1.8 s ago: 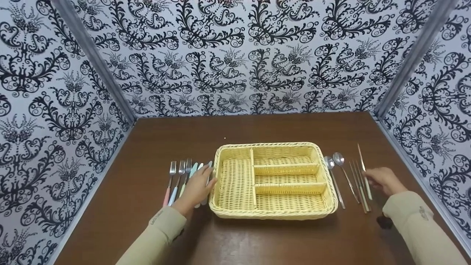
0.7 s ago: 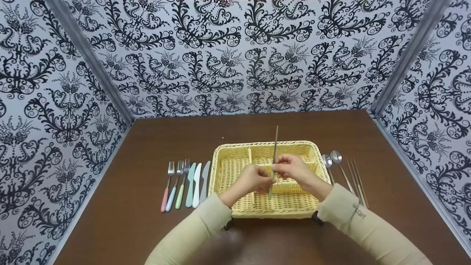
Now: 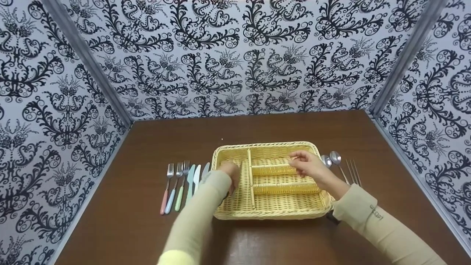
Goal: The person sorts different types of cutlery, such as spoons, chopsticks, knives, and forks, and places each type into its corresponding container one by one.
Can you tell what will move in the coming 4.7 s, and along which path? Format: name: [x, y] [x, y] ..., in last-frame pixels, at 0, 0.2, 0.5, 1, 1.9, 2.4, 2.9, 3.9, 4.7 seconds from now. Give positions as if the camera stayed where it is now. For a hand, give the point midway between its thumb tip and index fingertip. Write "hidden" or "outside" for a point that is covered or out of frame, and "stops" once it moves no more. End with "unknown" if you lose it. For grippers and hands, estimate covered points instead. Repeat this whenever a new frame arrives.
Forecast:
metal chopstick: [359, 179] [359, 179] [359, 179] [359, 179] [359, 179] [359, 179] [349, 172] [320, 151] [286, 169]
left hand: [237, 192] [242, 194] [244, 194] [241, 183] [210, 165] [210, 166] [211, 167] [258, 171] [287, 189]
right hand: [290, 162] [295, 163] [304, 162] [320, 156] [364, 189] [363, 188] unknown

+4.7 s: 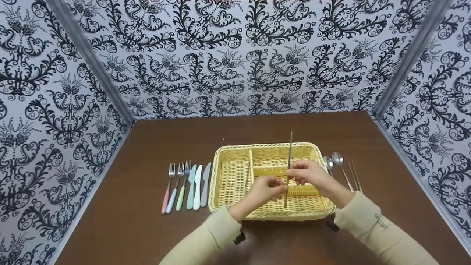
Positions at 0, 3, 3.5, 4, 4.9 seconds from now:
metal chopstick: [288, 170] hidden hidden hidden [237, 180]
right hand: [289, 176] [306, 176] [309, 176] [323, 171] [351, 187]

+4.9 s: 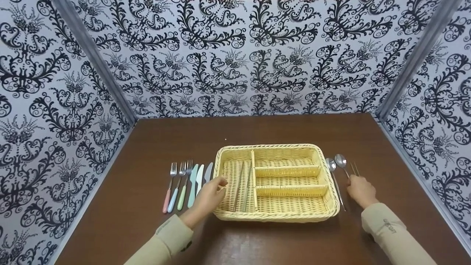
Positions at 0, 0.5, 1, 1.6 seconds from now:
metal chopstick: [357, 172] [363, 186] [364, 187] [334, 161]
left hand: [227, 188] [225, 188] [227, 186] [252, 184]
right hand: [353, 189] [361, 193] [360, 192] [334, 165]

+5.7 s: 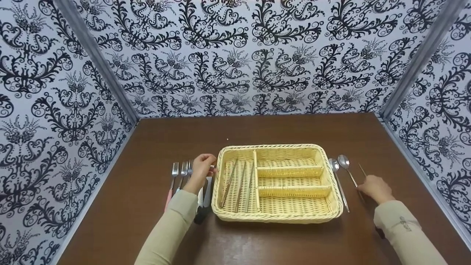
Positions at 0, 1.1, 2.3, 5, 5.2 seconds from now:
metal chopstick: [367, 180] [376, 186] [300, 180] hidden hidden
left hand: [216, 160] [208, 164] [282, 194] unknown
right hand: [364, 192] [383, 192] [301, 183] [327, 172] [341, 170]

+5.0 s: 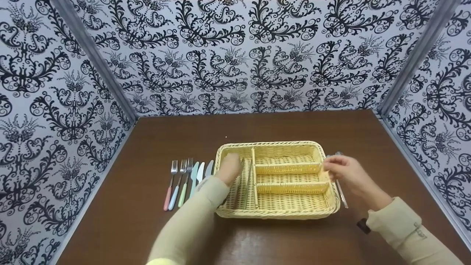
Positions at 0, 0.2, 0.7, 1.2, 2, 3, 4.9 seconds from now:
long metal spoon: [352, 177] [352, 177] [352, 177] [351, 175] [353, 177] [336, 142] hidden
right hand: [323, 168] [338, 166] [352, 181] [354, 184] [357, 186] [332, 154] [303, 197]

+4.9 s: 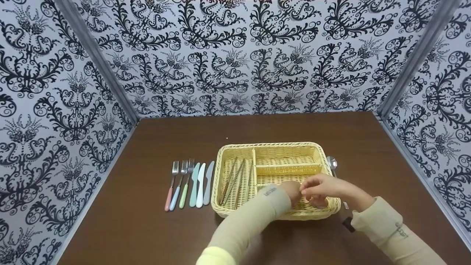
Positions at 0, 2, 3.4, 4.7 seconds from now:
long metal spoon: [336, 175] hidden [342, 158] [303, 164]
left hand: [299, 200] [215, 182] [243, 170] [291, 179]

